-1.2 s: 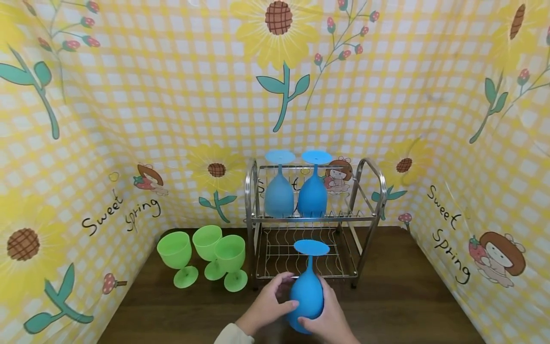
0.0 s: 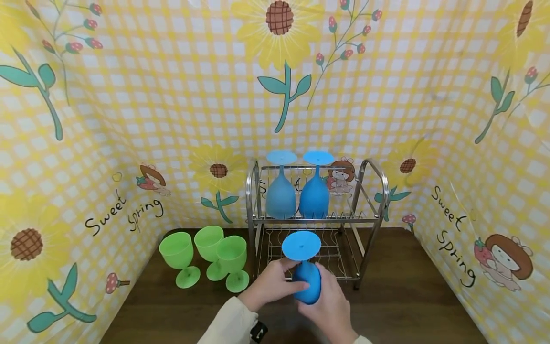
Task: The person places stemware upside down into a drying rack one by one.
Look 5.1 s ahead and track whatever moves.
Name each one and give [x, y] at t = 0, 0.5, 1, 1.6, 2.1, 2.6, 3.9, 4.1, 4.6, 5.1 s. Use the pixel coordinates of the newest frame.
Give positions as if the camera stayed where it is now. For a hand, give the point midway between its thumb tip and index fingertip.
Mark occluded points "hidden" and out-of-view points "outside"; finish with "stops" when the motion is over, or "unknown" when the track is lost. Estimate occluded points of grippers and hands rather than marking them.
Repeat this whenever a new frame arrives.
blue plastic goblet: [306, 276] [331, 239] [350, 205] [357, 177] [353, 180] [345, 186] [344, 190] stops
left hand: [299, 265] [257, 236] [244, 223] [245, 226] [245, 228] [246, 228] [246, 230] [246, 229] [245, 231] [220, 246]
right hand: [298, 277] [319, 239] [339, 204] [345, 178] [343, 181] [337, 185] [337, 189] [336, 189] [337, 190] [338, 185]

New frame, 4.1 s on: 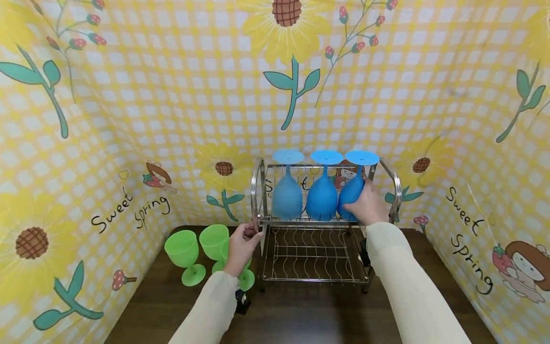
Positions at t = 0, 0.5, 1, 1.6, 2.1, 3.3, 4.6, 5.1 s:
green plastic goblet: [244, 276] [244, 276] [244, 276] [234, 258] [236, 256] [226, 265] [287, 283] [303, 293]
left hand: [251, 230] [250, 231] [225, 246] [222, 253] [226, 249] [211, 266] [260, 277] [274, 287]
right hand: [345, 189] [346, 190] [346, 185] [341, 209] [315, 264] [287, 303] [279, 301] [295, 292]

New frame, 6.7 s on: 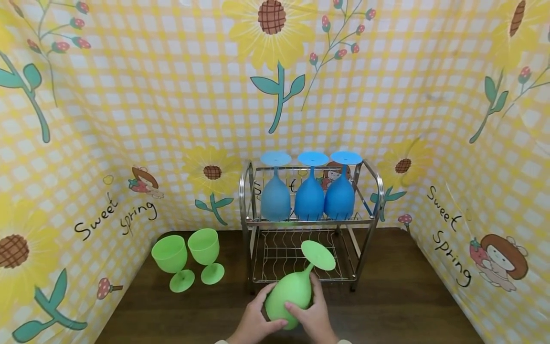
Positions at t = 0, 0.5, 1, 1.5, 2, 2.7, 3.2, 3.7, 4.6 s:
green plastic goblet: [293, 291] [301, 283] [318, 265] [333, 256] stops
left hand: [273, 297] [229, 244] [240, 234] [240, 235] [240, 236] [241, 237] [238, 240] [199, 256] [190, 244]
right hand: [287, 281] [292, 276] [308, 260] [322, 253] [323, 253] [327, 256] [332, 262] [323, 279] [264, 307]

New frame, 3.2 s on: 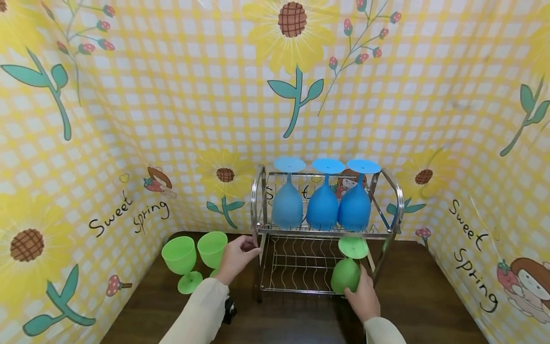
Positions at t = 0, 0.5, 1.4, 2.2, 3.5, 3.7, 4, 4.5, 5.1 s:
green plastic goblet: [213, 253] [214, 254] [215, 252] [220, 271] [277, 292] [279, 294] [288, 294] [298, 299] [307, 294]
left hand: [249, 245] [209, 259] [200, 246] [203, 273] [247, 308] [251, 312] [249, 299] [268, 293] [281, 306]
right hand: [344, 273] [334, 290] [272, 316] [266, 315] [269, 294] [274, 287] [284, 287] [289, 293] [302, 289]

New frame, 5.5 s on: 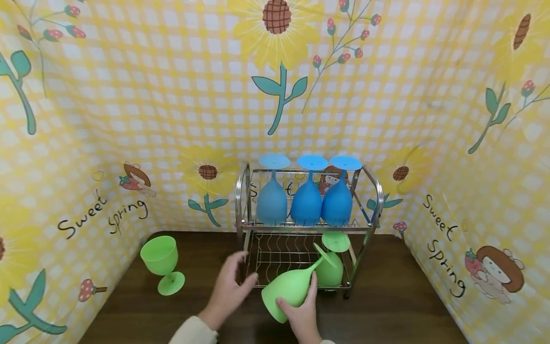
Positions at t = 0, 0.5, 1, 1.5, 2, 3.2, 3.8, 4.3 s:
green plastic goblet: [294, 288] [301, 272] [303, 261] [300, 259] [299, 263] stops
left hand: [246, 261] [235, 230] [235, 231] [237, 234] [237, 236] [137, 256] [141, 253] unknown
right hand: [289, 281] [293, 267] [294, 260] [292, 257] [293, 263] [280, 277] [258, 284] [262, 285]

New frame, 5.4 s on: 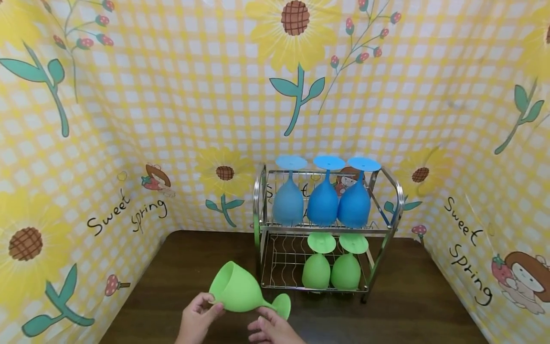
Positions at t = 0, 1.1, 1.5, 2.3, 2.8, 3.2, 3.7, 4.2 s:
green plastic goblet: [243, 291] [298, 299] [285, 317] [284, 305] [287, 278] [286, 268] [285, 262] hidden
left hand: [218, 300] [256, 305] [280, 292] [273, 275] [251, 230] [253, 232] [252, 234] unknown
right hand: [249, 309] [288, 290] [275, 307] [274, 300] [276, 272] [277, 261] [276, 255] unknown

